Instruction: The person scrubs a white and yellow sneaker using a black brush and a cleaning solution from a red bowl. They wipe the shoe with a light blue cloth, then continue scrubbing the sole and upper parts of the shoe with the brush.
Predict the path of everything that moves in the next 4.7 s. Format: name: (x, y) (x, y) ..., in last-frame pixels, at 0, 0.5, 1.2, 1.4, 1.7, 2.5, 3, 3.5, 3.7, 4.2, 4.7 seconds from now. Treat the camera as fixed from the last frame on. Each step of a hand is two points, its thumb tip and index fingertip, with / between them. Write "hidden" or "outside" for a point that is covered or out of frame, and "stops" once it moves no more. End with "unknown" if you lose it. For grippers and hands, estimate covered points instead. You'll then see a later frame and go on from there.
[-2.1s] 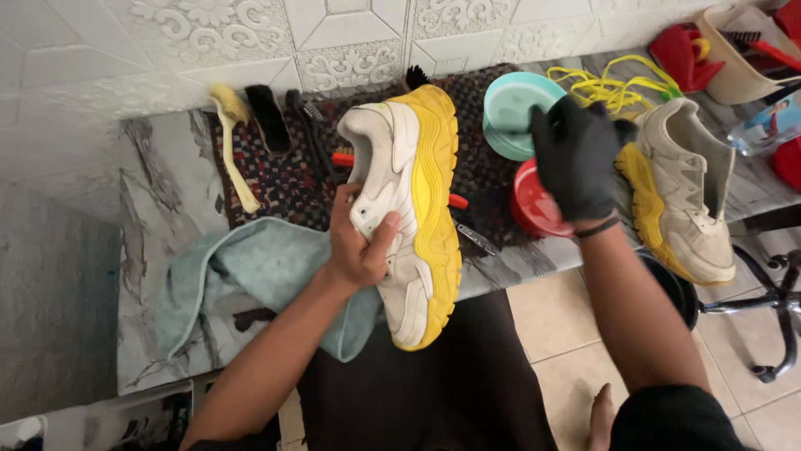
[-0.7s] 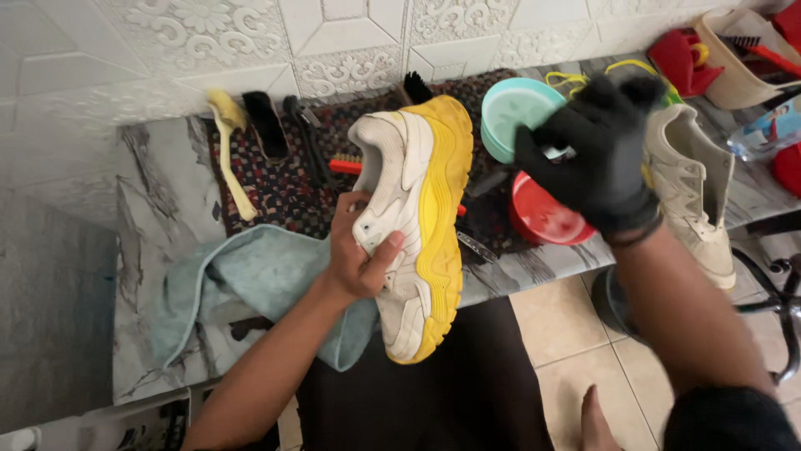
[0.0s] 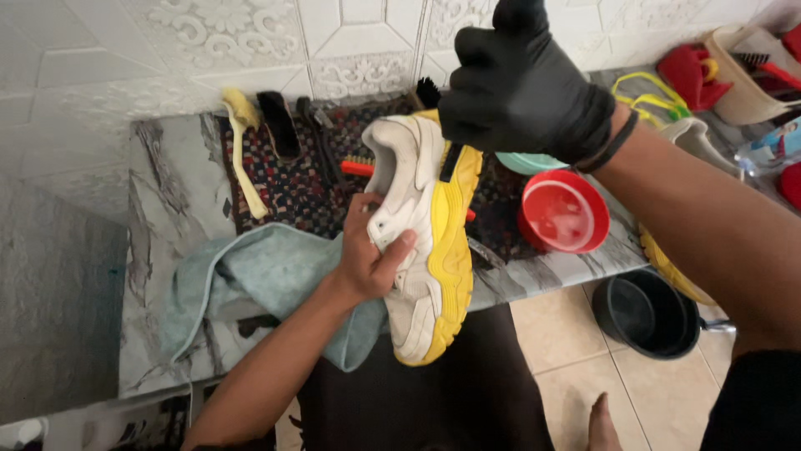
white and yellow sneaker: (423, 236) (429, 248) (427, 240) (428, 242) (424, 239) (419, 239) (380, 254) (227, 287) (160, 313) (306, 299) (316, 283)
slim black brush: (456, 150) (466, 187) (463, 187) (466, 188) (484, 173) (469, 195) (427, 193) (384, 191) (376, 197) (349, 215) (370, 222)
light blue cloth: (257, 282) (257, 282) (257, 282) (257, 282) (257, 282) (257, 282) (257, 282) (257, 282) (313, 298) (362, 328) (398, 356)
left hand: (409, 240)/(411, 251) (418, 242)/(419, 247) (415, 233)/(407, 241) (421, 235)/(414, 245) (412, 234)/(403, 234) (395, 233)/(397, 217) (349, 275)/(320, 257) (190, 334)/(133, 335) (157, 369)/(107, 348) (321, 342)/(320, 326) (348, 327)/(333, 301)
right hand: (444, 108)/(475, 123) (462, 165)/(473, 168) (460, 153)/(485, 162) (481, 149)/(505, 165) (512, 130)/(524, 166) (498, 169)/(510, 192) (489, 189)/(507, 220) (384, 229)/(386, 195) (343, 288)/(346, 265) (343, 295)/(343, 241) (372, 288)/(372, 237)

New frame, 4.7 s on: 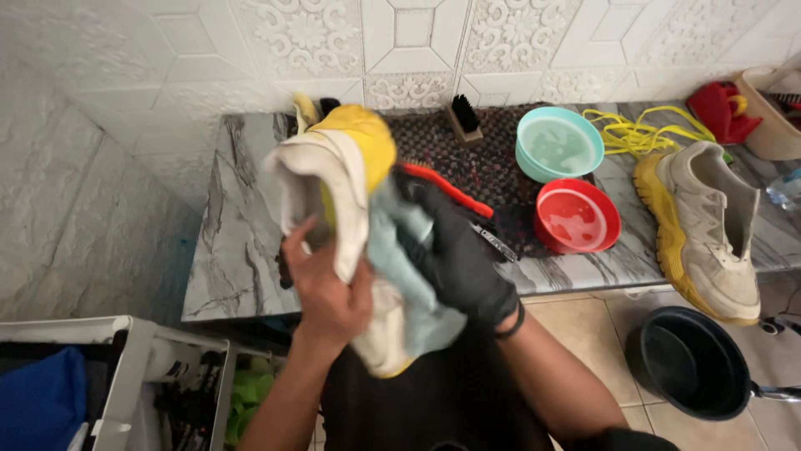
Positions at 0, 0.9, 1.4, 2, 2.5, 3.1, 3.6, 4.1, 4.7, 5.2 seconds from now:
white and yellow sneaker: (350, 232) (335, 238) (335, 238) (335, 238) (344, 246) (359, 219) (299, 169) (159, 216) (408, 265) (406, 280)
slim black brush: (399, 188) (419, 211) (419, 209) (421, 210) (470, 196) hidden hidden hidden (562, 154) (585, 202)
light blue cloth: (407, 269) (399, 275) (402, 276) (404, 275) (427, 265) (404, 261) (394, 258) (360, 258) (338, 223) (338, 223)
right hand: (394, 234)/(399, 193) (409, 261)/(419, 229) (405, 258)/(414, 225) (407, 258)/(421, 229) (438, 226)/(458, 201) (384, 250)/(407, 208) (396, 260)/(425, 211) (349, 210)/(353, 194) (585, 174)/(580, 170) (617, 228)/(605, 211)

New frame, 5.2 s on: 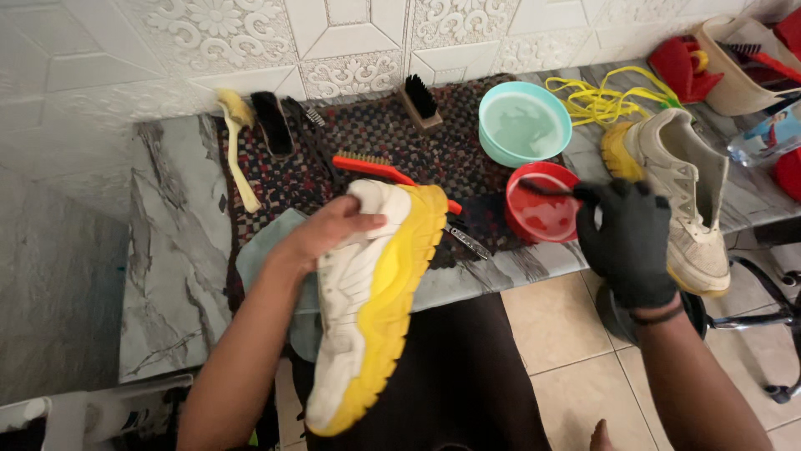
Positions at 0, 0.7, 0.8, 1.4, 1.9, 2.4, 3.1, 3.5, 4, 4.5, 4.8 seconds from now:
white and yellow sneaker: (372, 298) (384, 308) (388, 307) (399, 316) (401, 318) (402, 320) (400, 317) stops
slim black brush: (553, 190) (539, 197) (507, 213) (440, 235) (444, 238) (449, 228) (441, 231) (434, 261) (430, 254) (509, 119) (528, 131)
left hand: (384, 231)/(392, 225) (386, 228)/(374, 238) (389, 231)/(383, 240) (404, 252)/(383, 267) (412, 256)/(385, 273) (421, 260)/(390, 275) (408, 246)/(382, 265) (408, 246)/(383, 262) (410, 244)/(388, 259) (405, 246)/(377, 264) (396, 240)/(372, 260)
right hand: (588, 216)/(575, 198) (583, 217)/(565, 200) (548, 219)/(536, 210) (444, 192)/(471, 204) (453, 193)/(477, 208) (450, 185)/(477, 204) (442, 210)/(465, 211) (434, 238)/(444, 237) (412, 249)/(437, 236) (507, 124)/(518, 120) (563, 148)/(544, 134)

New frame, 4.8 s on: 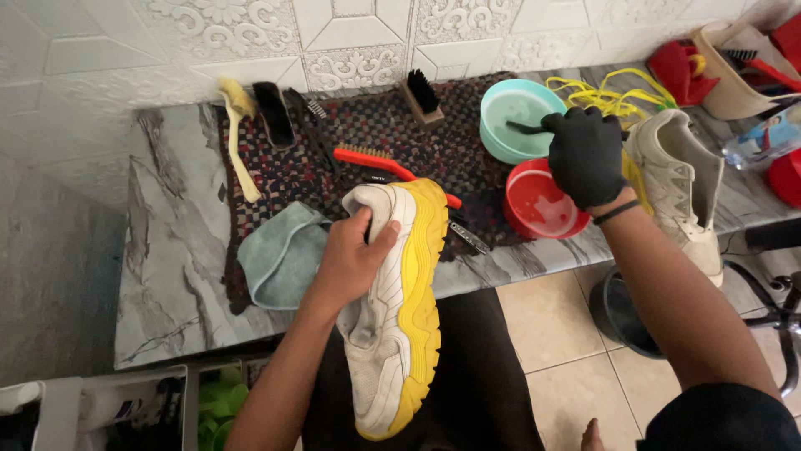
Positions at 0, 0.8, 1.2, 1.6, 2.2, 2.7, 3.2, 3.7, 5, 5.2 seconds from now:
slim black brush: (531, 128) (557, 187) (467, 236) (437, 237) (434, 274) (441, 254) (438, 248) (435, 241) (453, 174) (408, 243)
left hand: (398, 231)/(374, 251) (409, 241)/(374, 258) (408, 234)/(384, 256) (407, 236)/(384, 256) (389, 234)/(371, 254) (370, 237)/(357, 258) (361, 239)/(352, 258) (363, 237)/(353, 255) (361, 252)/(346, 274) (369, 253)/(349, 276)
right hand: (565, 146)/(547, 132) (591, 213)/(580, 198) (485, 208)/(511, 221) (454, 204)/(476, 223) (445, 234)/(469, 253) (458, 237)/(473, 256) (455, 225)/(467, 244) (455, 222)/(464, 244) (476, 156)/(500, 186) (451, 183)/(482, 211)

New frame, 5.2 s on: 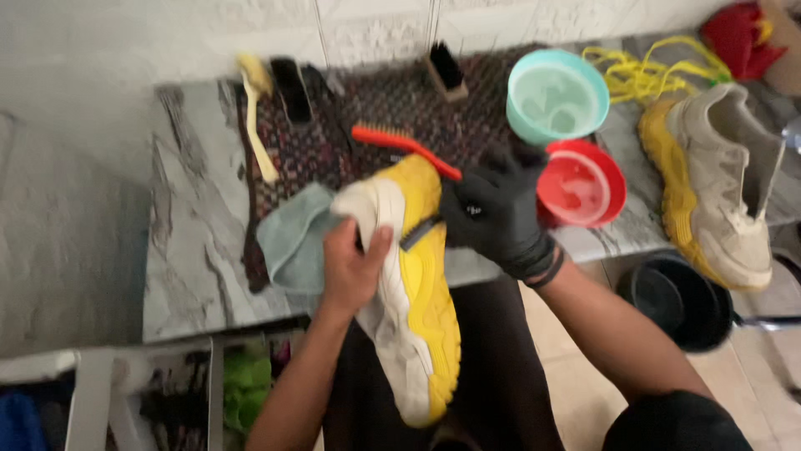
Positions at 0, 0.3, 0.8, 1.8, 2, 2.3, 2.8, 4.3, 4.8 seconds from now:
white and yellow sneaker: (408, 288) (408, 289) (404, 279) (402, 287) (401, 289) (400, 287) (401, 285) (378, 278) (405, 284)
slim black brush: (424, 229) (428, 228) (492, 141) (579, 183) (594, 168) (501, 205) (465, 176) (403, 103) (422, 118)
black brush with wider head: (454, 191) (454, 191) (454, 191) (454, 191) (454, 191) (454, 191) (454, 191) (415, 149) (613, 124)
left hand: (385, 238)/(365, 261) (383, 235)/(365, 259) (378, 237)/(364, 255) (404, 218)/(412, 208) (412, 214)/(416, 208) (431, 217)/(426, 213) (437, 216)/(428, 216) (363, 214)/(359, 211) (410, 210)/(411, 207)
right hand: (472, 166)/(503, 197) (457, 182)/(483, 209) (518, 119)/(536, 145) (619, 201)/(605, 183) (642, 187)/(626, 171) (518, 177)/(538, 181) (455, 173)/(488, 165) (412, 147)/(425, 145) (582, 131)/(575, 120)

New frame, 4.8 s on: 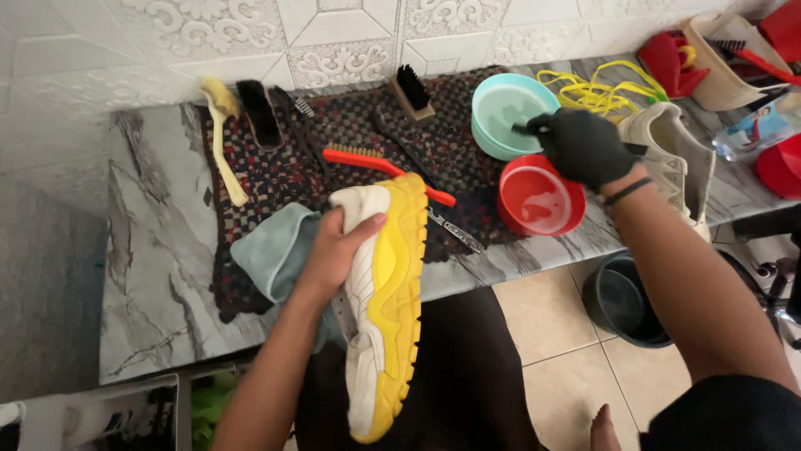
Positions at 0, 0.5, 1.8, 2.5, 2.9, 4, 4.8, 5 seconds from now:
black brush with wider head: (569, 138) (591, 193) (431, 150) (432, 197) (430, 186) (405, 208) (398, 214) (403, 235)
left hand: (383, 226)/(383, 223) (385, 225)/(389, 218) (396, 218)/(388, 226) (398, 220)/(389, 228) (400, 218)/(392, 227) (388, 207)/(386, 231) stops
right hand: (541, 144)/(535, 133) (570, 207)/(562, 200) (411, 193)/(417, 186) (417, 210)/(421, 203) (412, 193)/(424, 185) (373, 237)/(405, 232) (381, 212)/(393, 211) (383, 188)/(395, 188)

